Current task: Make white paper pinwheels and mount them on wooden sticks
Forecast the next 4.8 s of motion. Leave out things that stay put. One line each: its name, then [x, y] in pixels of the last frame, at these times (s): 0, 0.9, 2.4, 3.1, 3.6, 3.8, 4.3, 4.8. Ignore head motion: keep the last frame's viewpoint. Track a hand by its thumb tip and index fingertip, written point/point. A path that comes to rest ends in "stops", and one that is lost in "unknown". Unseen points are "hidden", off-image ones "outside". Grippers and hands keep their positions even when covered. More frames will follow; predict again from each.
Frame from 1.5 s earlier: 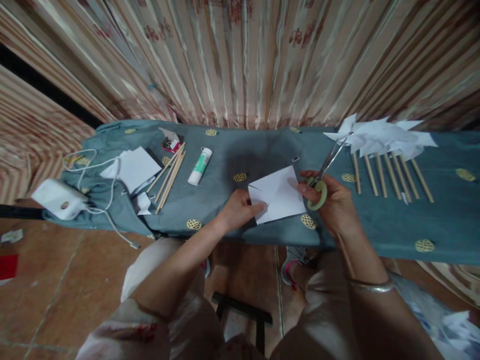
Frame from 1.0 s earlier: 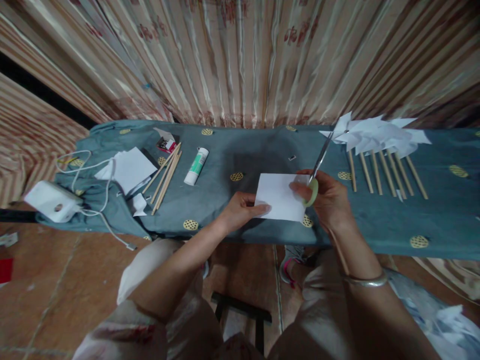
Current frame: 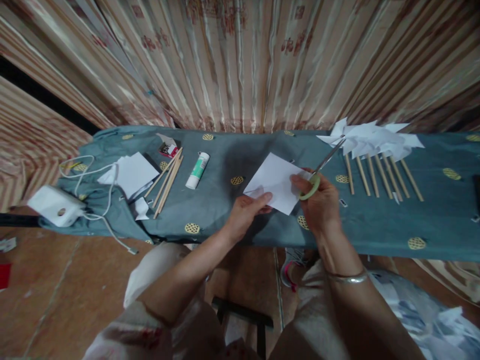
white square paper with diagonal slits: [275, 183] [240, 169] [244, 171] [246, 173] [246, 174] [247, 175] [246, 174] [236, 167]
green-handled scissors: [318, 171] [260, 214] [262, 212] [262, 212] [262, 212] [262, 211] [262, 211] [265, 218]
left hand: [273, 194]/[272, 197] [231, 167]/[235, 171] [234, 171]/[238, 174] [237, 173]/[241, 176] [239, 173]/[242, 178] [238, 174]/[242, 179] [238, 173]/[241, 177] [225, 166]/[228, 165]
right hand: [291, 177]/[300, 176] [251, 227]/[250, 224] [250, 228]/[252, 224] [248, 227]/[252, 223] [249, 225]/[253, 223] [249, 225]/[253, 223] [248, 224]/[254, 224] [253, 233]/[256, 230]

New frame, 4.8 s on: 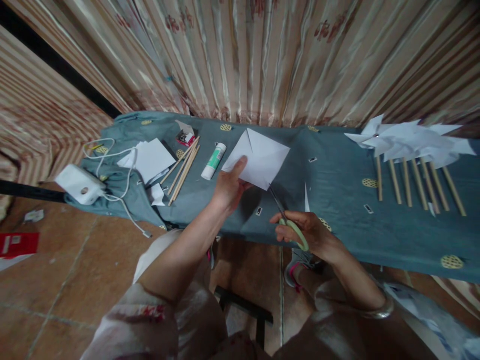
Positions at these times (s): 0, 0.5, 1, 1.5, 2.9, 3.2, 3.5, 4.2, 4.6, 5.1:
white square paper with diagonal slits: [257, 159] [273, 177] [286, 201] [289, 192] [266, 165] [266, 166] [266, 165] [265, 164] [265, 164] [268, 165]
green-handled scissors: [284, 216] [317, 197] [329, 192] [328, 189] [284, 213] stops
left hand: [247, 158]/[249, 156] [267, 170]/[263, 172] [286, 192]/[280, 190] [276, 176]/[290, 183] [271, 179]/[266, 177] [271, 178]/[266, 177] [271, 178]/[266, 178] [270, 177]/[264, 180] [271, 178]/[266, 178] [273, 179]/[266, 182]
right hand: [271, 230]/[273, 227] [302, 203]/[299, 204] [307, 200]/[307, 195] [306, 198]/[309, 191] [273, 223]/[269, 224] [274, 223]/[270, 225] [273, 224]/[270, 225] stops

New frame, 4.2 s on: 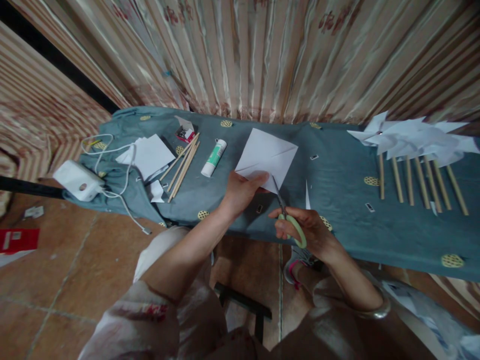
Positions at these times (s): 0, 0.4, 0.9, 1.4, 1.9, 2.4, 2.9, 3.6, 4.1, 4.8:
white square paper with diagonal slits: [266, 160] [266, 160] [269, 162] [271, 164] [270, 166] [272, 165] [271, 166] [261, 161] [269, 182] [272, 204]
green-handled scissors: [283, 209] [284, 208] [285, 208] [285, 208] [285, 208] [286, 207] [285, 207] [291, 197] [318, 194] [344, 195]
left hand: [271, 174]/[265, 177] [272, 174]/[266, 175] [274, 176]/[267, 179] [274, 179]/[270, 181] [275, 180]/[271, 180] [275, 180]/[272, 181] [277, 181]/[271, 181] [267, 175]/[259, 170] [272, 194]/[267, 187] [262, 204]/[255, 190]
right hand: [271, 225]/[273, 223] [271, 224]/[272, 222] [271, 224]/[273, 221] [270, 223]/[273, 220] [271, 222]/[274, 220] [271, 220]/[274, 220] [270, 221]/[274, 219] [289, 207]/[292, 195] [319, 203]/[322, 192] [346, 202]/[354, 199]

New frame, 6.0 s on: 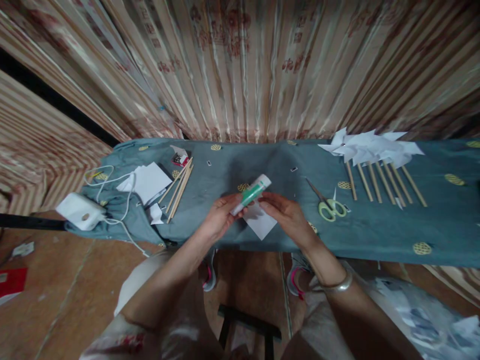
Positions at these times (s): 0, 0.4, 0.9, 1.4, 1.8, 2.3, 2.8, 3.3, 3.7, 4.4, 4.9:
green and white glue stick: [252, 194] [268, 196] [284, 184] [286, 186] [277, 196] [273, 200] [268, 201] [265, 204] [264, 207] [270, 210] [274, 208]
white glue stick cap: [235, 208] [250, 207] [226, 191] stops
left hand: [245, 196]/[246, 201] [255, 203]/[256, 203] [230, 195]/[231, 188] [242, 212]/[251, 198] [265, 243]/[269, 222] stops
right hand: [262, 204]/[258, 198] [264, 200]/[260, 198] [288, 180]/[285, 191] [281, 190]/[284, 194] [266, 207]/[272, 206] [264, 210]/[270, 209] [260, 212]/[268, 208] [258, 214]/[266, 211] [259, 217]/[263, 211] [262, 219]/[266, 213] [264, 218]/[268, 211]

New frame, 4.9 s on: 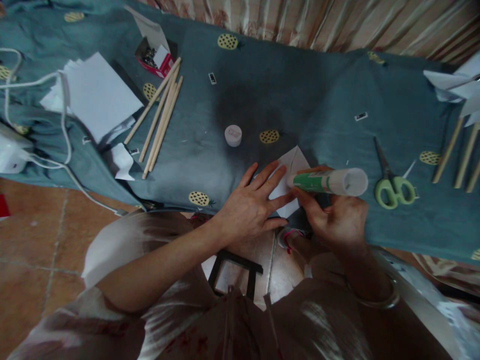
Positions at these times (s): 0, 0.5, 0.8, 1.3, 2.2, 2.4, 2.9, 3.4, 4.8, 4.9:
green and white glue stick: [326, 182] [327, 176] [323, 175] [319, 172] [323, 174] [322, 175] [316, 176] [316, 170] [350, 150] [344, 147]
left hand: [288, 225]/[293, 195] [288, 225]/[294, 194] [288, 226]/[293, 195] [288, 225]/[292, 195] [289, 226]/[293, 196] [288, 227]/[292, 196] [287, 226]/[289, 197] [288, 226]/[292, 196] [240, 148]/[242, 121] [235, 145]/[242, 125]
right hand: [295, 192]/[300, 181] [295, 187]/[303, 179] [293, 186]/[301, 179] [292, 183]/[298, 177] [292, 187]/[306, 180] [292, 188]/[303, 181] [287, 190]/[302, 181] [288, 183]/[300, 181] [357, 141]/[332, 153] [349, 138]/[328, 151]

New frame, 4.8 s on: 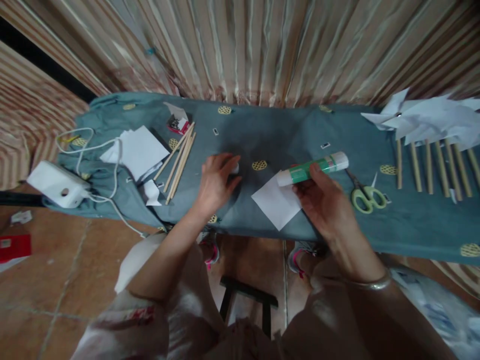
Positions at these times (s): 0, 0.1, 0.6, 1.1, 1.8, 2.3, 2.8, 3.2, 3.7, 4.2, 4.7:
green and white glue stick: [313, 170] [308, 169] [302, 170] [295, 173] [282, 178] [236, 163] [221, 159] stops
white glue stick cap: [235, 166] [233, 167] [256, 177] [258, 178] [256, 181] [218, 173] [205, 169] stops
left hand: [238, 176]/[239, 157] [235, 174]/[239, 159] [262, 183]/[256, 173] [265, 183]/[259, 174] [263, 192]/[260, 177] [231, 173]/[228, 164] [268, 223]/[274, 207] [269, 220]/[276, 216] [275, 225]/[279, 224] [274, 224]/[281, 220] [274, 220]/[281, 216]
right hand: [312, 165]/[302, 173] [306, 164]/[299, 172] [301, 167]/[302, 171] [295, 171]/[298, 173] [278, 176]/[278, 178] [278, 184]/[279, 179] [301, 216]/[287, 203] [295, 224]/[286, 209] [288, 220]/[286, 223] [286, 216]/[285, 219] [286, 215]/[285, 218]

